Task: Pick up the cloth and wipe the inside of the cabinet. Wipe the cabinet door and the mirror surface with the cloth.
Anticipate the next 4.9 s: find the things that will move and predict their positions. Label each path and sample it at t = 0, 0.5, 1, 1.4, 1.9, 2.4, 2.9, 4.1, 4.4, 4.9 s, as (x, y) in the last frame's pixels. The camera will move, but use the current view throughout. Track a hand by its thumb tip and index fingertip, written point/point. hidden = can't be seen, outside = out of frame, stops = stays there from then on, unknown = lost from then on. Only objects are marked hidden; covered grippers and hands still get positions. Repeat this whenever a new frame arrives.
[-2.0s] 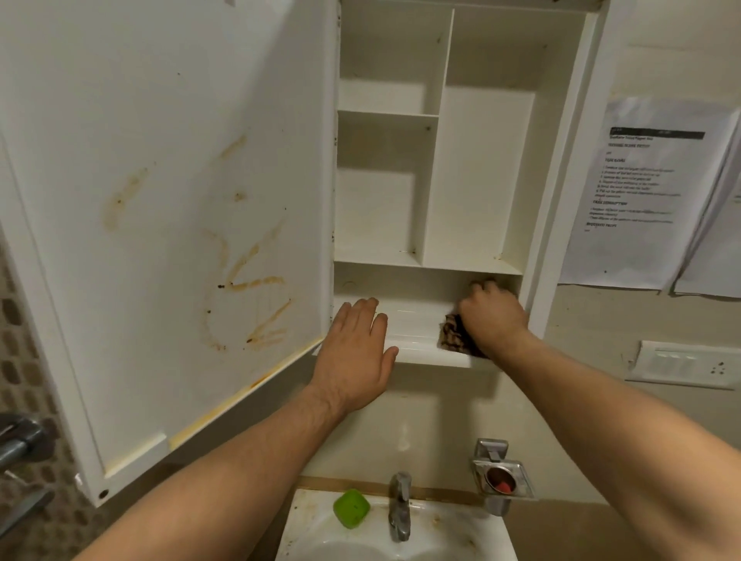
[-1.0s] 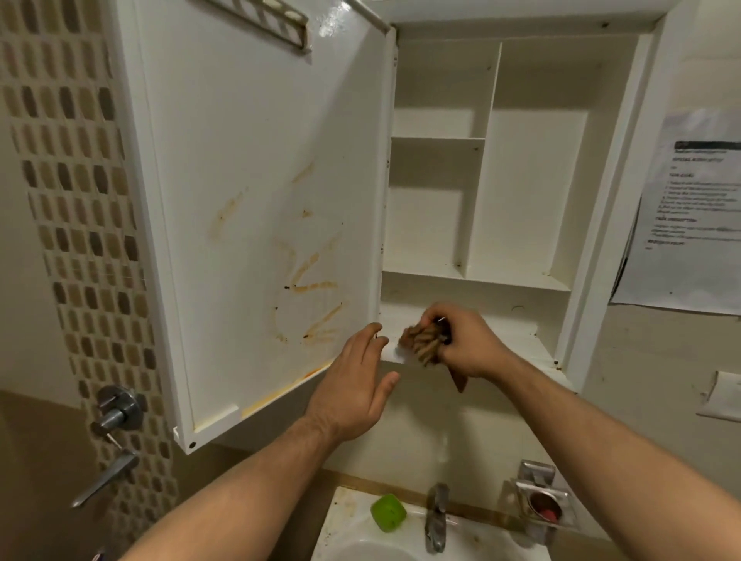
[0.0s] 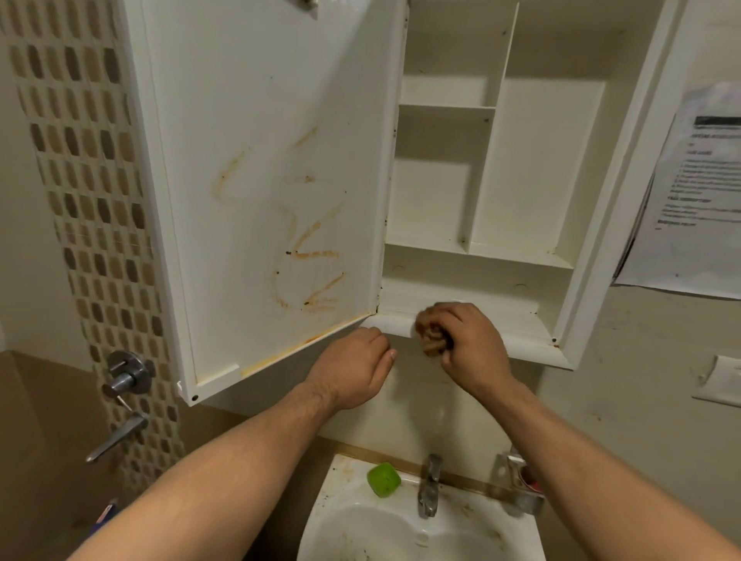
brown striped cloth: (432, 332) (490, 353) (523, 363) (400, 345) (550, 366) (440, 340) (411, 359) (447, 354) (425, 321) (383, 132)
white mirrored cabinet door: (272, 168) (272, 168) (272, 168) (272, 168) (272, 168) (272, 168) (272, 168) (279, 167) (281, 164) (284, 191)
left hand: (390, 349)/(381, 357) (421, 361)/(411, 367) (448, 377)/(444, 365) (383, 369)/(380, 364) (437, 376)/(437, 365) (416, 336)/(408, 310) (390, 363)/(379, 334) (329, 375)/(304, 359) (326, 383)/(303, 378) (363, 83)/(354, 69)
right hand: (441, 341)/(425, 325) (500, 385)/(496, 367) (534, 385)/(528, 356) (411, 359)/(397, 335) (558, 392)/(572, 365) (383, 346)/(387, 313) (420, 371)/(432, 318) (468, 366)/(454, 332) (447, 339)/(429, 297) (381, 155)/(380, 107)

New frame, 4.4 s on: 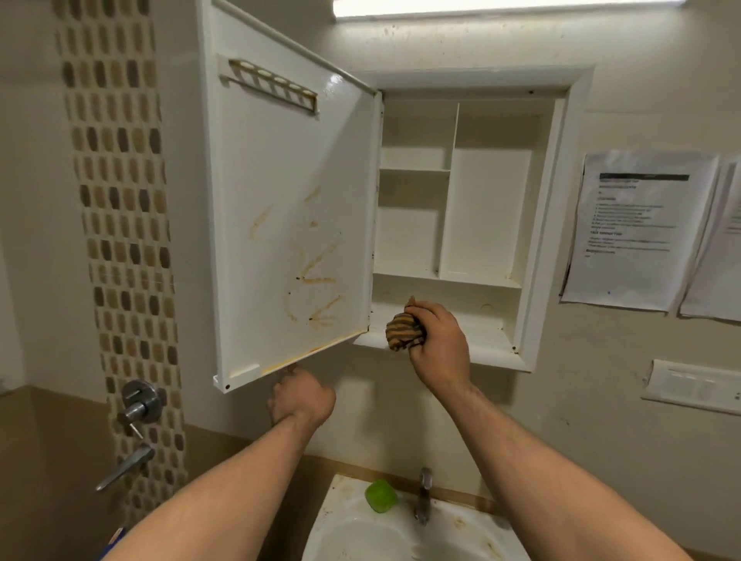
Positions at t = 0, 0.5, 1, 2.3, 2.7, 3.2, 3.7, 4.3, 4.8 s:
brown striped cloth: (404, 330) (366, 190) (342, 76) (240, 47) (297, 145) (284, 204) (294, 221) (332, 121) (275, 160)
white mirrored cabinet door: (295, 214) (292, 239) (282, 230) (289, 230) (292, 233) (295, 223) (290, 229) stops
left hand: (326, 387)/(307, 385) (350, 163)/(344, 153) (208, 43)/(154, 37) (269, 163)/(231, 96) (278, 195)/(251, 135) (279, 213)/(263, 151) (272, 213)/(261, 157) (270, 216)/(259, 161) (271, 209)/(254, 152)
right hand: (422, 343)/(406, 311) (366, 206)/(363, 174) (329, 74)/(365, 66) (239, 74)/(213, 30) (309, 150)/(312, 113) (289, 213)/(291, 170) (305, 216)/(303, 214) (344, 122)/(344, 121) (271, 181)/(268, 139)

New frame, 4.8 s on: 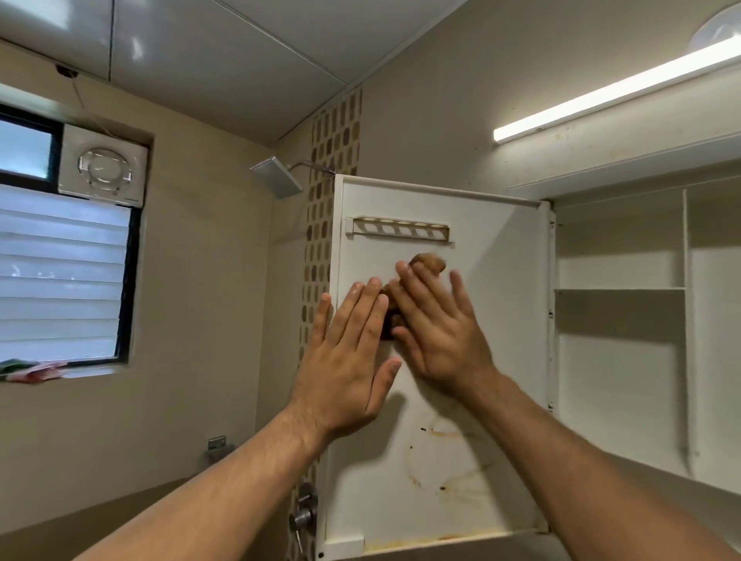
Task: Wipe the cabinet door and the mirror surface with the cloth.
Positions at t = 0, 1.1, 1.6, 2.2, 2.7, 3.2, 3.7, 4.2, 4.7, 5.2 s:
brown striped cloth: (405, 295) (351, 281) (407, 335) (432, 434) (436, 449) (510, 474) (507, 489) (516, 516) outside (444, 381)
white mirrored cabinet door: (438, 364) (440, 367) (442, 352) (442, 349) (439, 343) (437, 335) (437, 345) stops
left hand: (393, 350)/(379, 290) (376, 367)/(340, 307) (423, 415)/(408, 344) (431, 442)/(418, 369) (414, 461)/(405, 389) (412, 474)/(406, 401) (361, 465)/(353, 391) (353, 479)/(341, 405) (363, 513)/(343, 437) (327, 502)/(325, 430)
right hand: (400, 317)/(399, 275) (360, 307)/(339, 263) (402, 364)/(407, 315) (413, 464)/(415, 406) (433, 475)/(449, 415) (494, 500)/(535, 468) (490, 515)/(518, 497) (507, 534)/(522, 537) outside (450, 404)/(451, 367)

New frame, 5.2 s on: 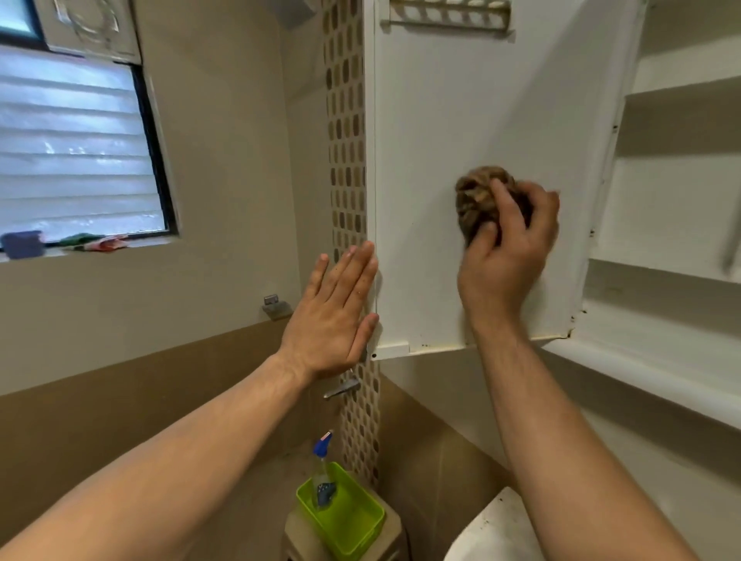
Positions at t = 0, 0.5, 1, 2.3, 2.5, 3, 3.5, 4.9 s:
brown striped cloth: (486, 201) (426, 279) (450, 299) (422, 352) (538, 346) (426, 369) (552, 337) (424, 369)
left hand: (375, 310)/(369, 253) (379, 304)/(359, 250) (380, 301)/(355, 247) (380, 320)/(356, 274) (374, 323)/(354, 276) (374, 329)/(357, 280) (379, 331)/(354, 284) (378, 319)/(355, 276)
right hand: (491, 223)/(495, 187) (443, 279)/(424, 262) (476, 303)/(451, 281) (430, 376)/(422, 343) (540, 370)/(542, 332) (426, 391)/(428, 340) (570, 329)/(566, 308) (444, 377)/(424, 347)

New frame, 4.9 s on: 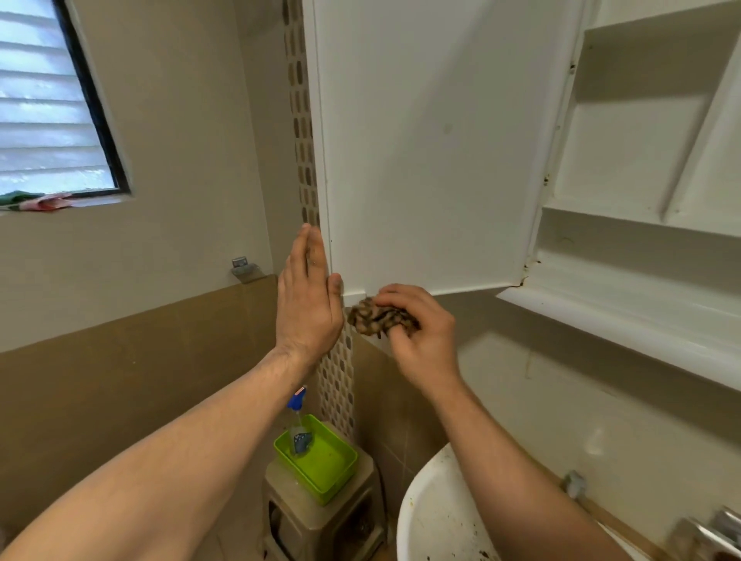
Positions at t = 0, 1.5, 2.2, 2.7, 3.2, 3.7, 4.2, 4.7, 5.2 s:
brown striped cloth: (380, 318) (357, 299) (514, 354) outside (683, 261) (607, 15) outside outside (536, 113)
white mirrored cabinet door: (438, 110) (444, 101) (557, 87) (675, 87) outside (659, 109) stops
left hand: (335, 272)/(309, 228) (324, 270)/(331, 261) (477, 358)/(489, 308) unknown
right hand: (399, 326)/(379, 298) (380, 297)/(378, 263) (556, 364)/(574, 300) outside (698, 254)/outside outside outside outside (500, 121)/(502, 96)

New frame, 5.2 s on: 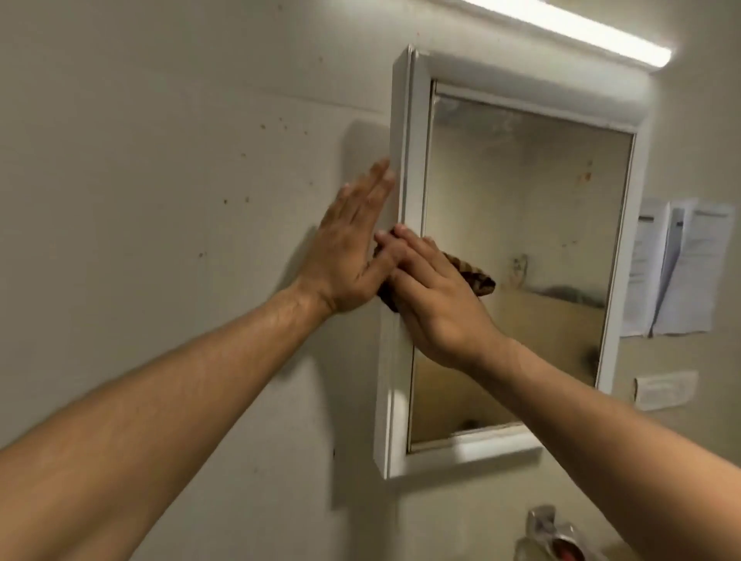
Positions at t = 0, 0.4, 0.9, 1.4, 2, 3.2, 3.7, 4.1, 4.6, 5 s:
brown striped cloth: (446, 275) (444, 476) (468, 250) (525, 86) (599, 111) (592, 355) (584, 438) (581, 451) (546, 439) (512, 452)
left hand: (401, 236)/(386, 172) (443, 290)/(436, 223) (418, 179)/(397, 121) (470, 84)/(447, 19) (543, 113)/(491, 68) (580, 303)/(585, 235) (591, 394)/(590, 337) (538, 384)/(536, 323) (455, 366)/(444, 306) (441, 371)/(420, 313)
right hand: (394, 279)/(376, 249) (393, 513)/(362, 507) (454, 231)/(451, 215) (438, 75)/(425, 42) (606, 90)/(596, 72) (620, 333)/(608, 328) (612, 417)/(602, 402) (609, 435)/(608, 418) (538, 453)/(550, 431) (508, 472)/(509, 438)

